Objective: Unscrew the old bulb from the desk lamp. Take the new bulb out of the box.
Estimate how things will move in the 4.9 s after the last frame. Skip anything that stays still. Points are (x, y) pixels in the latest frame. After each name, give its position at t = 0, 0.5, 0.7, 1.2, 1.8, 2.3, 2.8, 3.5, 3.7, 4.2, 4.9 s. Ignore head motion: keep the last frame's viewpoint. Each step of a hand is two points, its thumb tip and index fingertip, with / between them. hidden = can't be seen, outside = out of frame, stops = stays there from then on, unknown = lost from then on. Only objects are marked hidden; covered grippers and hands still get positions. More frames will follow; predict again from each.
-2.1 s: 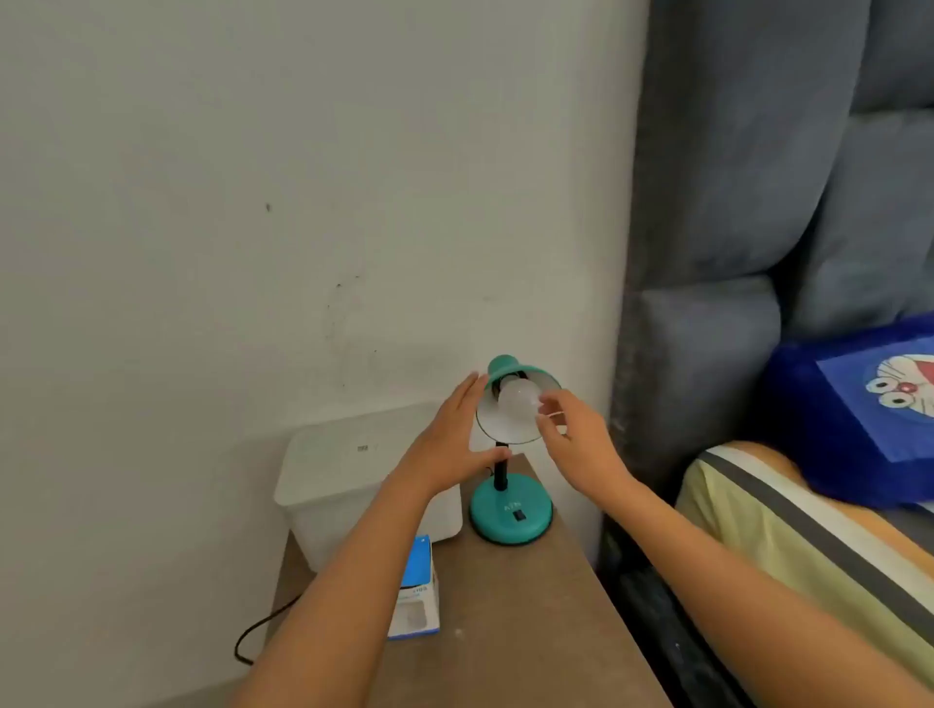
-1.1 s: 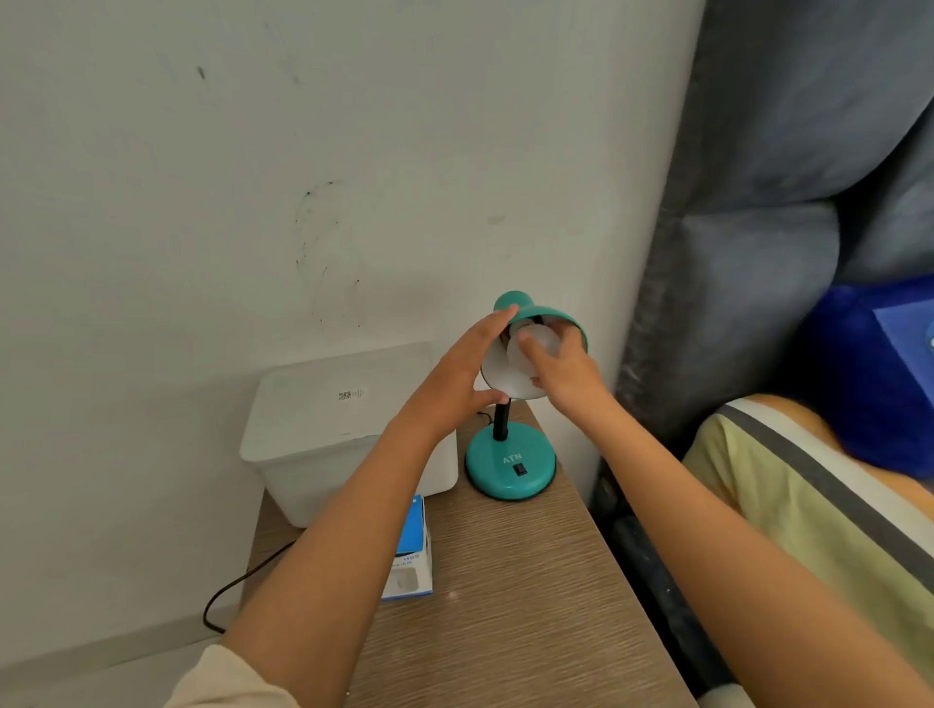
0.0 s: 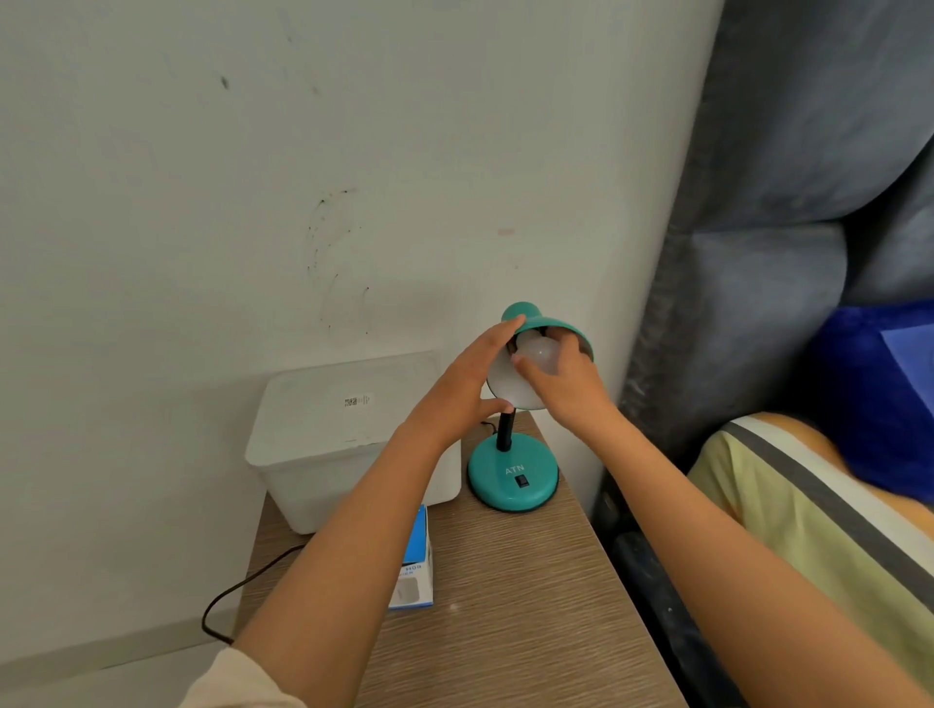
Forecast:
white light bulb: (537, 353) (537, 349) (538, 350) (538, 350) (539, 362) (525, 500) (479, 545) stops
blue and white bulb box: (416, 561) (416, 561) (416, 561) (416, 561) (416, 561) (416, 561) (397, 554) (410, 549) (411, 548) (413, 557) (415, 558)
left hand: (518, 407)/(521, 316) (514, 407)/(520, 317) (515, 407)/(520, 318) (514, 408)/(517, 320) (514, 405)/(517, 314) (468, 460)/(424, 399) (425, 576)/(363, 501) (442, 565)/(379, 500) (442, 568)/(380, 501) (447, 574)/(382, 502) (442, 573)/(374, 501)
right hand: (517, 345)/(550, 326) (518, 338)/(553, 329) (522, 336)/(554, 334) (517, 339)/(552, 328) (519, 375)/(546, 330) (503, 513)/(528, 459) (462, 565)/(480, 520) (411, 537)/(403, 502) (409, 550)/(398, 502) (411, 467)/(413, 473) (391, 560)/(401, 553)

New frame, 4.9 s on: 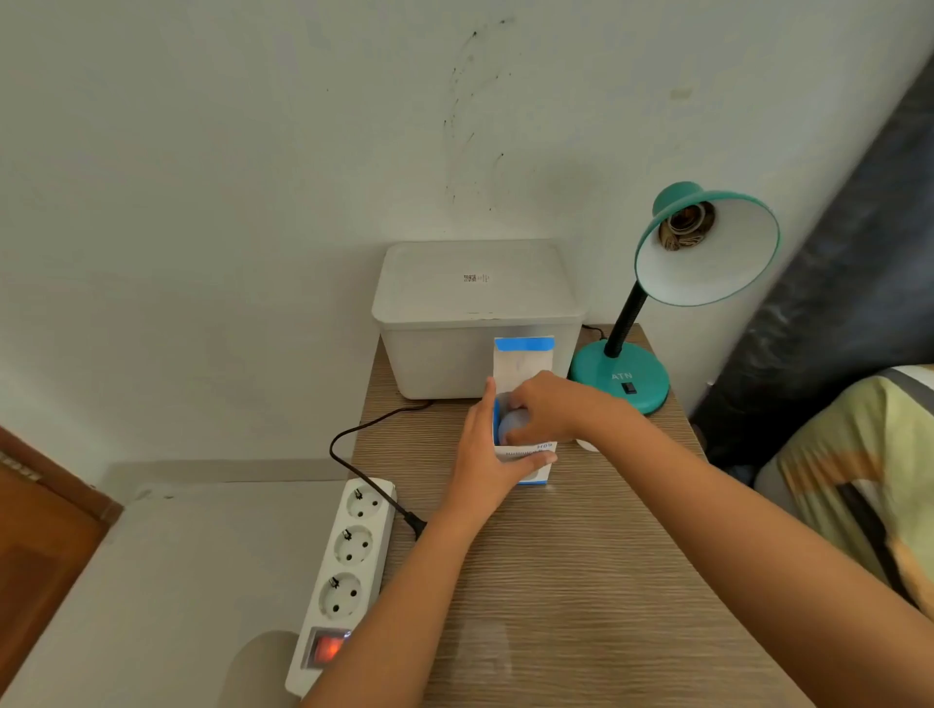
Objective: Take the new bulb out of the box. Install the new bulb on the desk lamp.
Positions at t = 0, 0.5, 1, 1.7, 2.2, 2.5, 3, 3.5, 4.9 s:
white light bulb: (515, 425) (538, 415) (576, 413) (597, 404) (580, 419) (579, 412) (653, 385) (725, 257) (707, 239)
blue and white bulb box: (524, 435) (521, 432) (526, 436) (543, 456) (530, 453) (528, 448) (534, 445) (550, 438) (550, 438)
left hand: (550, 453)/(488, 376) (555, 453)/(491, 376) (562, 458)/(496, 378) (573, 483)/(507, 402) (558, 474)/(510, 398) (559, 468)/(509, 395) (570, 464)/(497, 377) (683, 317)/(693, 177) (666, 303)/(693, 194)
right hand: (504, 431)/(510, 428) (514, 432)/(527, 400) (552, 413)/(560, 393) (568, 411)/(584, 384) (553, 425)/(579, 385) (553, 418)/(577, 381) (622, 388)/(642, 349) (702, 268)/(736, 225) (687, 224)/(724, 214)

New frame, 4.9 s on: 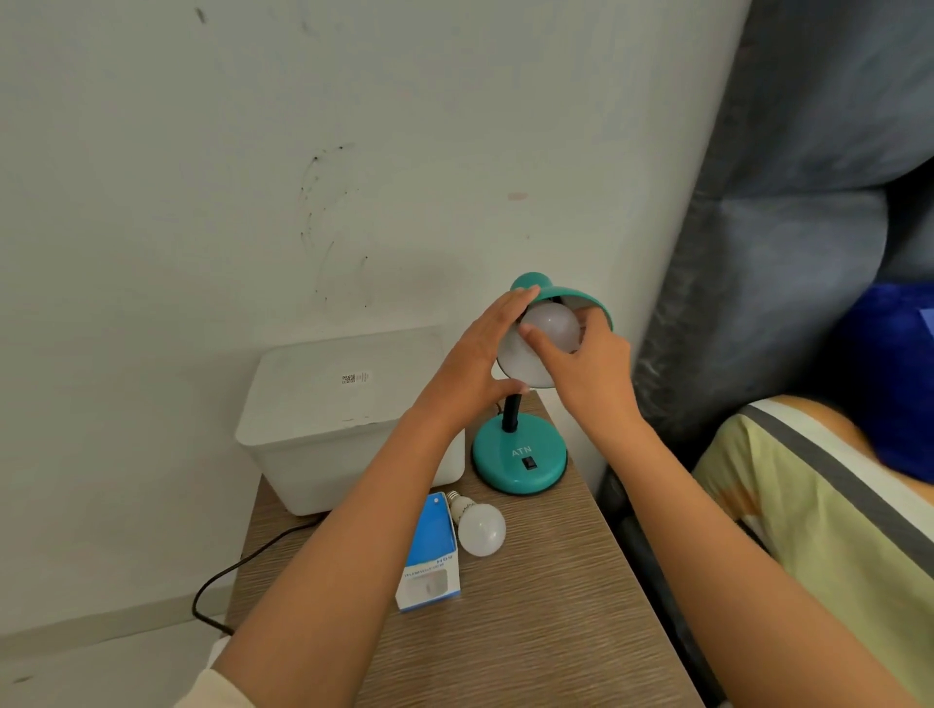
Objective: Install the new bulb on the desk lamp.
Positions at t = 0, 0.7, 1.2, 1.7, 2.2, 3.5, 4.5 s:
right hand: (525, 320)/(561, 304) (540, 313)/(562, 319) (552, 303)/(558, 309) (525, 339)/(557, 299) (529, 329)/(557, 320) (545, 325)/(557, 332) (542, 325)/(558, 323)

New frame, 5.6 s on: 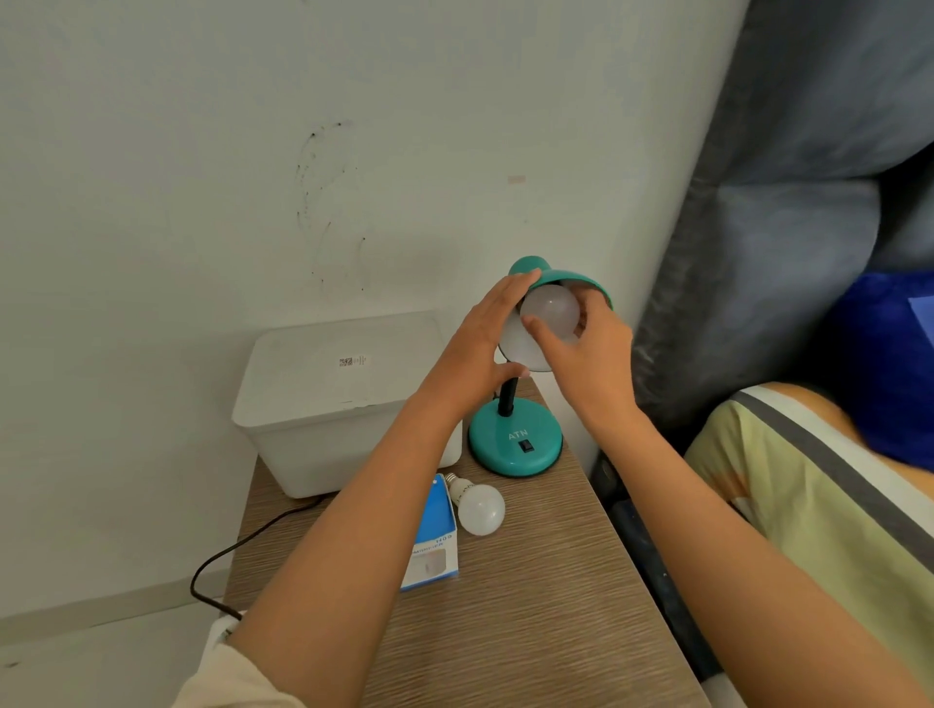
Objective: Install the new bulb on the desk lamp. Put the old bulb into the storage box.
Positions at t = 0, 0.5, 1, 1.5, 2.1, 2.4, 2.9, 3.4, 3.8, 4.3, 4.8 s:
white storage box lid: (350, 363) (350, 363) (350, 363) (350, 363) (344, 362) (346, 362) (343, 357) (344, 351) (335, 338) (284, 320) (418, 647)
left hand: (531, 372)/(530, 274) (529, 368)/(530, 271) (524, 371)/(529, 265) (384, 403)/(344, 343) (288, 415)/(264, 382) (283, 416)/(262, 380) (277, 405)/(249, 375) (292, 392)/(260, 359) (278, 378)/(244, 342) (191, 394)/(138, 332) outside
right hand: (528, 310)/(562, 279) (531, 310)/(566, 287) (552, 328)/(566, 311) (456, 447)/(484, 384) (418, 400)/(458, 356) (418, 397)/(458, 354) (406, 381)/(452, 341) (396, 377)/(447, 329) (390, 365)/(438, 316) (356, 370)/(433, 294) outside/(608, 651)

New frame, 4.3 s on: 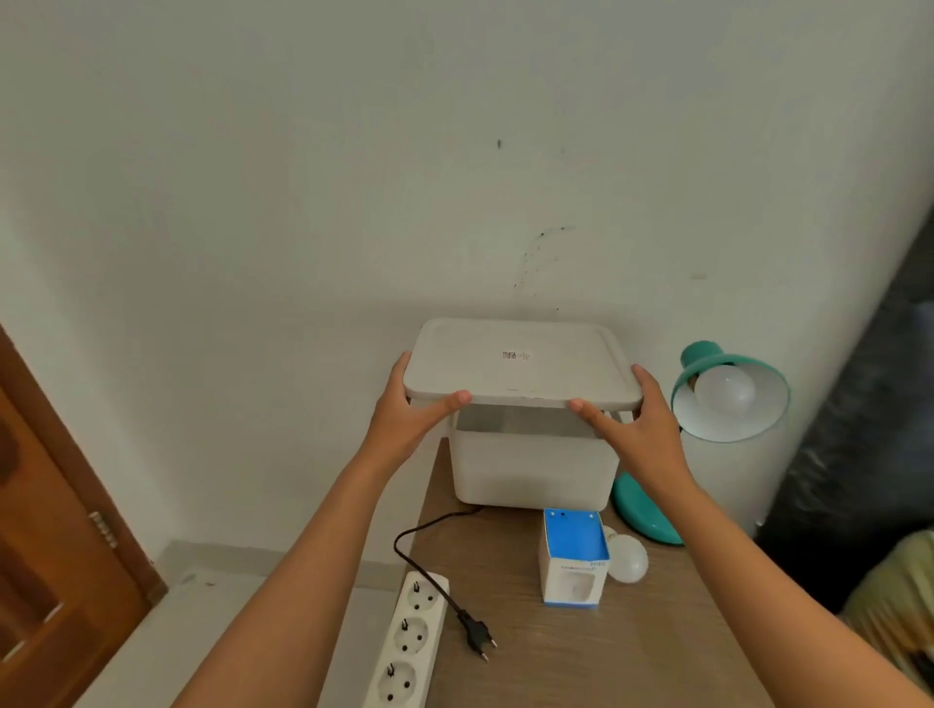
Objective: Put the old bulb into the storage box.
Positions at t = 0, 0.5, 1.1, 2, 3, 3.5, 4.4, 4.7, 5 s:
white light bulb: (626, 556) (626, 556) (626, 556) (626, 556) (653, 517) (557, 402) stops
white storage box lid: (518, 359) (598, 614) outside (611, 684) (620, 698) (620, 698) (620, 698) (620, 698) (610, 681)
left hand: (470, 394)/(440, 351) outside/(467, 611) outside outside/(511, 622) (508, 424)/(451, 401) (505, 425)/(448, 400) (506, 423)/(453, 395) (503, 454)/(467, 437) (537, 669)/(493, 621)
right hand: (572, 402)/(629, 358) outside/(774, 664) outside outside/(746, 674) (633, 515)/(656, 492) (544, 414)/(553, 389) (561, 401)/(572, 379) (617, 461)/(630, 441) (701, 682)/(727, 644)

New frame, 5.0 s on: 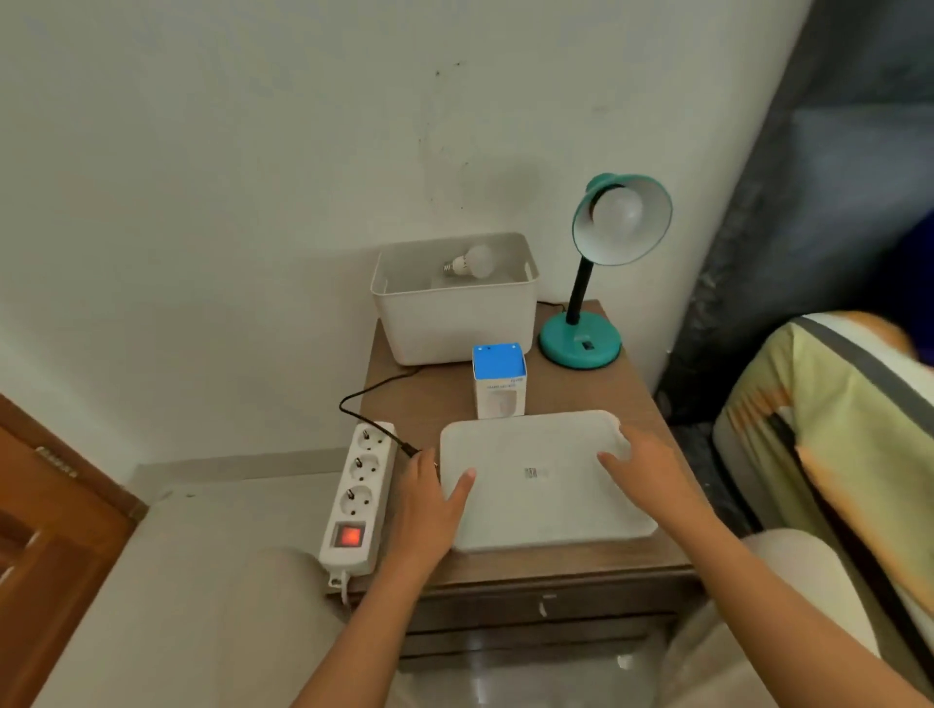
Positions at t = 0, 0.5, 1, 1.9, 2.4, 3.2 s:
white storage box lid: (539, 476) (534, 477) (542, 481) (460, 287) (458, 270) (456, 272)
left hand: (471, 467)/(434, 445) (478, 506)/(434, 472) (479, 517)/(445, 480) (399, 296)/(376, 280) (400, 267)/(388, 263) (397, 268)/(384, 258)
right hand: (600, 451)/(623, 424) (605, 501)/(633, 472) (621, 514)/(655, 482) (522, 282)/(539, 272) (513, 263)/(522, 266) (507, 260)/(524, 255)

